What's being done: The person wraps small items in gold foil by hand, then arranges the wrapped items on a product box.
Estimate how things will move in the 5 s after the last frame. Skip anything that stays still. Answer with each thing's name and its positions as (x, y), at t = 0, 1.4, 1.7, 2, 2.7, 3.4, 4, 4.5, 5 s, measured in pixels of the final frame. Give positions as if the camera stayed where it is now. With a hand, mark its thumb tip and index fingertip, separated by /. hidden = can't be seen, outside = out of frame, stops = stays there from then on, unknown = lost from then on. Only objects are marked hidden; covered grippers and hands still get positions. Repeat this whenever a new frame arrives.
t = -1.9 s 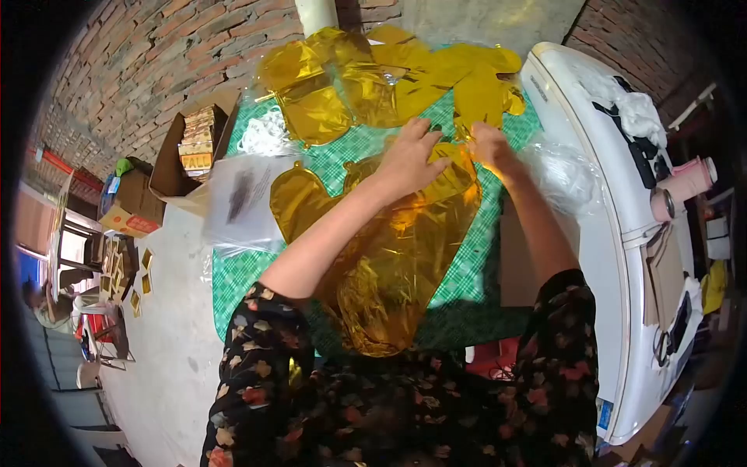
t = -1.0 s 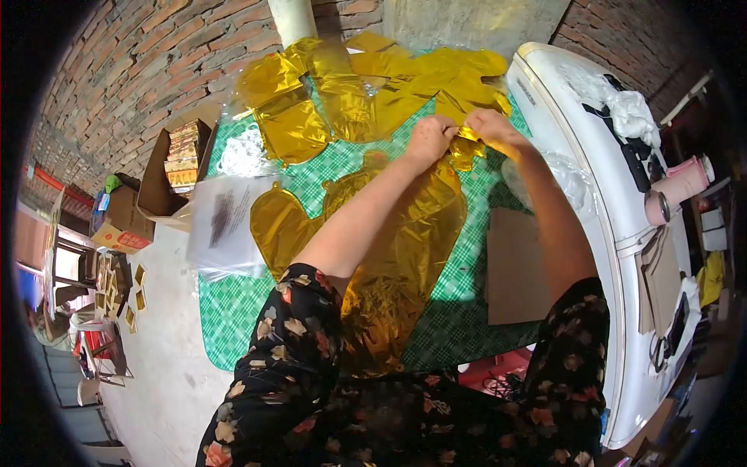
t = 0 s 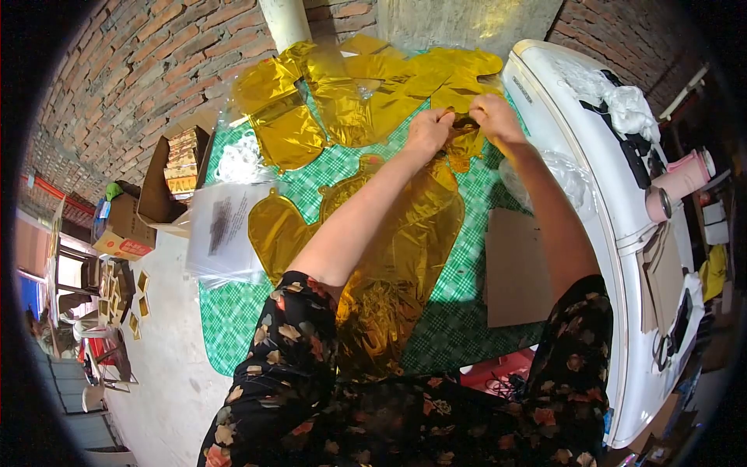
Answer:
gold foil balloon: (463, 96) (444, 16) (245, 10) (185, 54) (219, 82) (237, 194) (211, 298) (205, 391) (307, 387)
right hand: (470, 110)/(475, 107) (434, 114)/(448, 101) (435, 108)/(447, 94) (459, 49)/(460, 51) outside (158, 71)/(250, 67) unknown

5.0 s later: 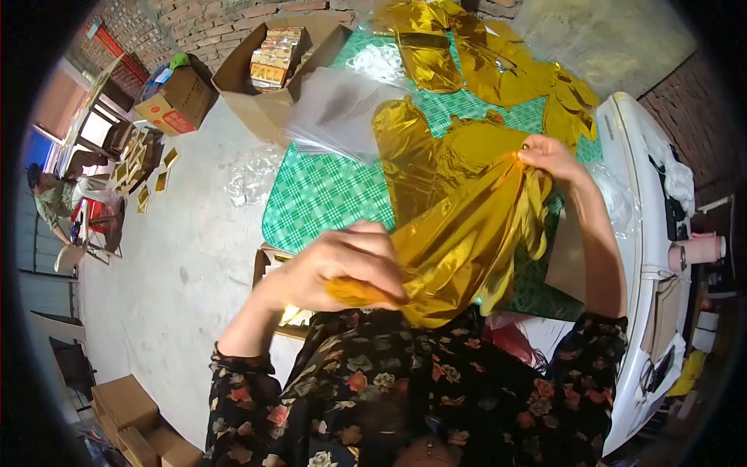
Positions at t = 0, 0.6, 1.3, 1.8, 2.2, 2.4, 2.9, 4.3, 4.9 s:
gold foil balloon: (465, 243) (465, 208) (465, 205) (464, 199) (469, 205) (471, 206) (473, 203) stops
left hand: (388, 311)/(398, 298) (415, 303)/(440, 281) (425, 298)/(439, 283) (447, 307)/(449, 256) (474, 222)/(469, 178) (471, 221)/(467, 178) (474, 220)/(468, 176) (469, 212)/(468, 177) (467, 210)/(467, 177)
right hand: (519, 154)/(519, 155) (461, 117)/(468, 115) (458, 120)/(464, 120) (456, 122)/(467, 120) (456, 122)/(467, 120) (456, 122)/(466, 120) (465, 116)/(467, 114) (460, 121)/(460, 117) (466, 127)/(463, 122)

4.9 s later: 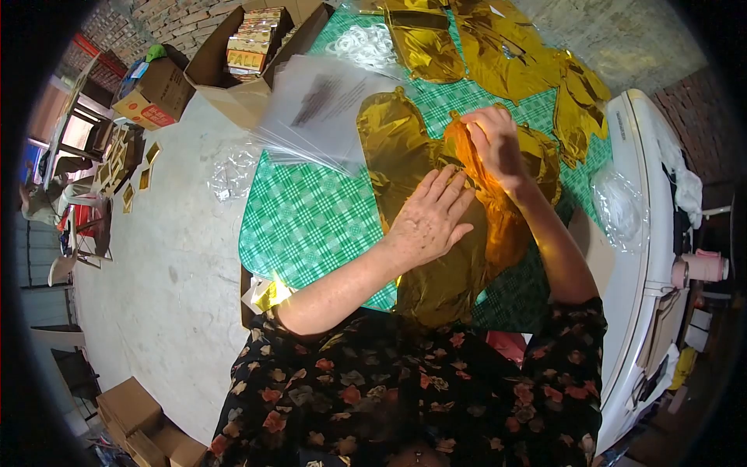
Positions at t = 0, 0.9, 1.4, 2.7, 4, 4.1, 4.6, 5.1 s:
gold foil balloon: (476, 215) (470, 236) (472, 231) (454, 230) (478, 213) (475, 213) (479, 214) (475, 219)
left hand: (469, 227)/(470, 188) (504, 189)/(502, 140) (497, 197)/(491, 151) (498, 157)/(496, 129) (501, 180)/(500, 145) unknown
right hand: (470, 127)/(466, 121) (456, 152)/(457, 121) (497, 146)/(492, 121) (470, 255)/(493, 216) (538, 146)/(552, 132) (533, 149)/(547, 135) (535, 133)/(539, 131) (532, 136)/(530, 130)

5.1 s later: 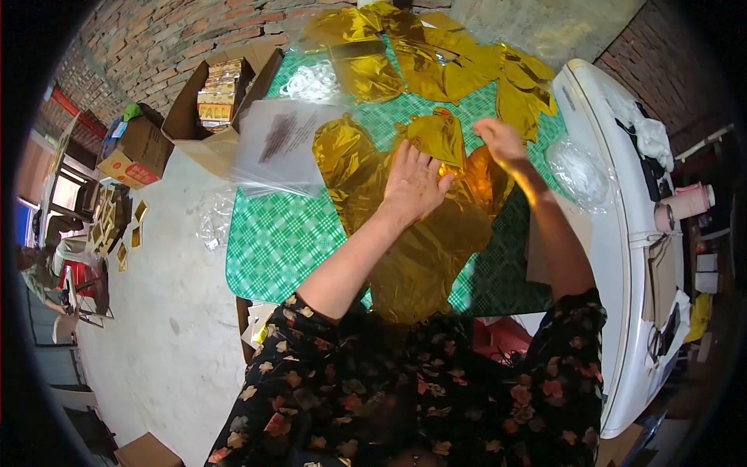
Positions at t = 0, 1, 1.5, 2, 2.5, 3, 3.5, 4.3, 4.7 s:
left hand: (451, 175)/(438, 148) (442, 175)/(430, 158) (444, 177)/(429, 155) (456, 145)/(450, 114) (450, 181)/(436, 144) (450, 180)/(436, 145) (449, 177)/(436, 144) (433, 194)/(450, 158) (435, 178)/(442, 158)
right hand: (475, 129)/(474, 124) (455, 163)/(446, 140) (451, 166)/(443, 141) (450, 169)/(443, 146) (452, 158)/(450, 136) (473, 137)/(476, 120) (501, 162)/(510, 160) (481, 182)/(480, 168) (455, 192)/(457, 166)

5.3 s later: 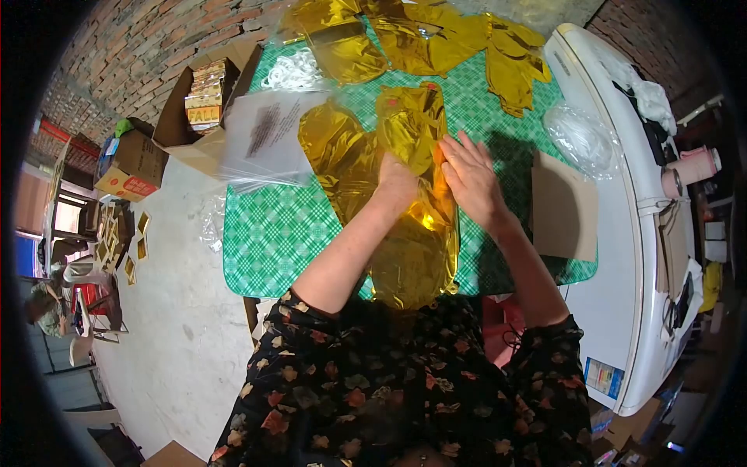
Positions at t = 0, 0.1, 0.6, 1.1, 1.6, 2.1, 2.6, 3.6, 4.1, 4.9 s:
gold foil balloon: (423, 204) (423, 203) (423, 204) (415, 205) (416, 210) (415, 217) (415, 213) (409, 206) (405, 205) (401, 203)
left hand: (436, 162)/(437, 139) (430, 166)/(431, 141) (427, 175)/(430, 140) (412, 115)/(383, 88) (430, 140)/(434, 102) (438, 154)/(434, 124) (438, 156)/(434, 125) (414, 143)/(403, 111) (308, 215)/(302, 192) (348, 179)/(343, 186)
right hand: (448, 165)/(446, 140) (446, 166)/(444, 142) (444, 168)/(441, 144) (442, 171)/(441, 145) (439, 173)/(441, 147) (435, 176)/(441, 150) (428, 298)/(444, 249) (424, 146)/(427, 129) (413, 160)/(414, 137) (412, 160)/(414, 138)

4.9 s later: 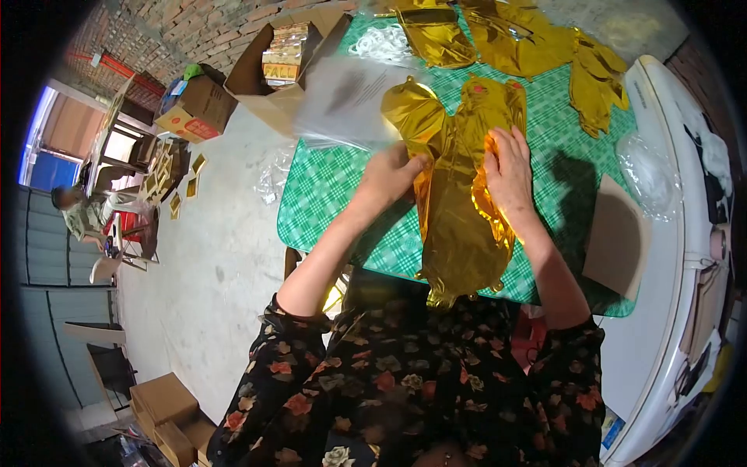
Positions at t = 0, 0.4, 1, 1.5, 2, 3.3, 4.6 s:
gold foil balloon: (470, 193) (477, 191) (483, 194) (485, 193) (484, 190) (491, 197) (492, 184)
gold foil balloon: (430, 146) (455, 157) (475, 181) (477, 184) (470, 188) (481, 194) (486, 181)
left hand: (425, 157)/(418, 163) (464, 163)/(455, 126) (495, 156)/(483, 120) (483, 155)/(481, 120) (477, 145)/(471, 105) (502, 175)/(497, 133) (503, 178)/(497, 132)
right hand: (489, 154)/(494, 132) (491, 155)/(495, 132) (503, 152)/(516, 123) (514, 142)/(527, 116) (501, 152)/(504, 136) (532, 112)/(531, 102) (514, 103)/(514, 99)

